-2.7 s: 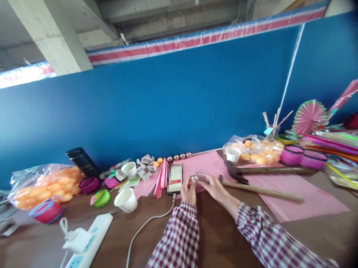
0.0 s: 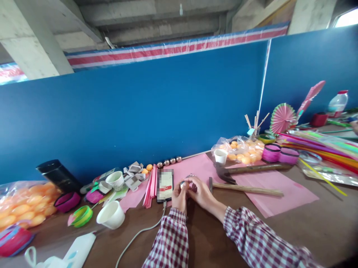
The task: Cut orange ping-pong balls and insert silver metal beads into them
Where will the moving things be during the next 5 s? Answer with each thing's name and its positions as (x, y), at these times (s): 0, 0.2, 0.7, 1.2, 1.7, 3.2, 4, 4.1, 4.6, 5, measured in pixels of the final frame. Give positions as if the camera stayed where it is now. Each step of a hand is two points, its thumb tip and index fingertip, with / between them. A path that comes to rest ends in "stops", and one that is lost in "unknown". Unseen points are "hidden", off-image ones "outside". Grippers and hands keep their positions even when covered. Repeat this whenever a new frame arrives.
small hammer with light wooden handle: (244, 189) (244, 189) (244, 189) (242, 190) (237, 198) (216, 196) (220, 187) (218, 190) (220, 187) (218, 193)
left hand: (186, 183)/(186, 179) (187, 184)/(186, 180) (187, 183)/(185, 182) (190, 185)/(185, 180) (190, 185)/(186, 179) (191, 185)/(192, 184) (192, 186)/(190, 179) (192, 186)/(190, 178) (194, 188)/(189, 177) (195, 188)/(190, 177)
right hand: (188, 189)/(185, 180) (189, 189)/(185, 180) (221, 191)/(217, 182) (240, 193)/(236, 187) (228, 189)/(227, 194) (216, 194)/(219, 201) (219, 189)/(213, 184) (219, 189)/(213, 185) (220, 187)/(213, 184) (218, 189)/(214, 191)

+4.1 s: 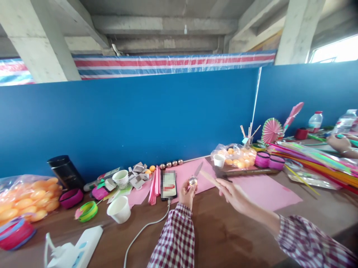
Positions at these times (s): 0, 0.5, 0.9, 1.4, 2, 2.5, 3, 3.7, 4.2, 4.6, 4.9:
small hammer with light wooden handle: (219, 186) (220, 184) (219, 189) (219, 187) (217, 190) (217, 189) (228, 187) (233, 187) (218, 190) (215, 188) (215, 188)
left hand: (195, 184)/(193, 178) (197, 186)/(192, 177) (197, 187)/(192, 177) (198, 187)/(193, 178) (199, 188)/(193, 181) (195, 187)/(193, 182) (198, 187)/(194, 177) (196, 184)/(192, 178) (190, 184)/(191, 185) (186, 185)/(188, 185) (184, 185)/(188, 184)
right hand: (220, 185)/(214, 183) (220, 184)/(214, 182) (219, 185)/(215, 188) (219, 185)/(215, 188) (220, 190)/(212, 187) (220, 190)/(212, 184) (228, 186)/(221, 183) (234, 186)/(226, 183) (220, 191)/(213, 188) (217, 191)/(209, 183) (217, 191)/(208, 183)

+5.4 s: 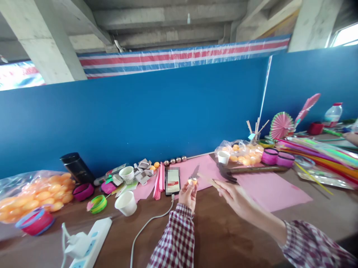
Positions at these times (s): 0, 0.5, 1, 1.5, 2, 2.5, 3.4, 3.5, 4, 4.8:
small hammer with light wooden handle: (219, 187) (218, 188) (219, 188) (219, 187) (221, 186) (223, 187) (236, 171) (235, 171) (234, 167) (235, 167)
left hand: (193, 183)/(192, 181) (194, 184)/(189, 180) (195, 184)/(189, 178) (196, 184)/(191, 178) (199, 187)/(193, 179) (197, 185)/(192, 179) (196, 184)/(190, 180) (195, 184)/(190, 180) (192, 183)/(189, 180) (190, 181)/(189, 180)
right hand: (221, 189)/(213, 181) (222, 190)/(213, 183) (223, 190)/(214, 183) (223, 189)/(214, 181) (224, 189)/(215, 182) (225, 188)/(217, 183) (231, 171)/(228, 171) (230, 170)/(227, 172) (222, 169)/(217, 167) (202, 173)/(202, 177)

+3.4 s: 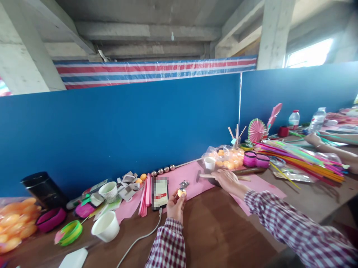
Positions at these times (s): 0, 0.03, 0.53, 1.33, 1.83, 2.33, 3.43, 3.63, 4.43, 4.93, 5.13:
right hand: (217, 177)/(214, 177) (216, 176)/(214, 177) (209, 175)/(204, 174) (190, 182)/(191, 185) (191, 183)/(191, 185) (191, 184)/(190, 186) (188, 189)/(188, 190) (188, 190)/(187, 192) (187, 190)/(188, 193) stops

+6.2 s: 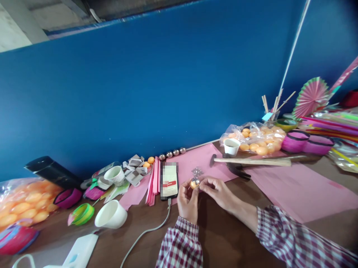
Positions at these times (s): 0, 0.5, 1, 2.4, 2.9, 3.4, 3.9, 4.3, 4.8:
right hand: (201, 185)/(201, 189) (201, 185)/(202, 189) (202, 186)/(203, 187) (202, 185)/(202, 182) (200, 190)/(198, 181) (202, 187)/(200, 179) (201, 191)/(197, 179) (200, 193)/(196, 182) (201, 195)/(195, 183)

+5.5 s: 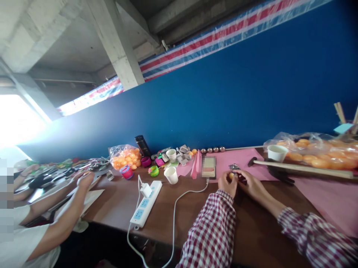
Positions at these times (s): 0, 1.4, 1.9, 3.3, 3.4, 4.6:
orange ping-pong ball with silver studs: (233, 176) (224, 170) (225, 170) (228, 170) (229, 170) (231, 169)
left hand: (237, 175)/(234, 171) (222, 167)/(225, 169) (224, 167)/(226, 168) (230, 169)/(227, 167) (230, 170)/(227, 167) (233, 171)/(230, 167)
right hand: (236, 179)/(233, 171) (235, 169)/(233, 170) (235, 170)/(233, 171) stops

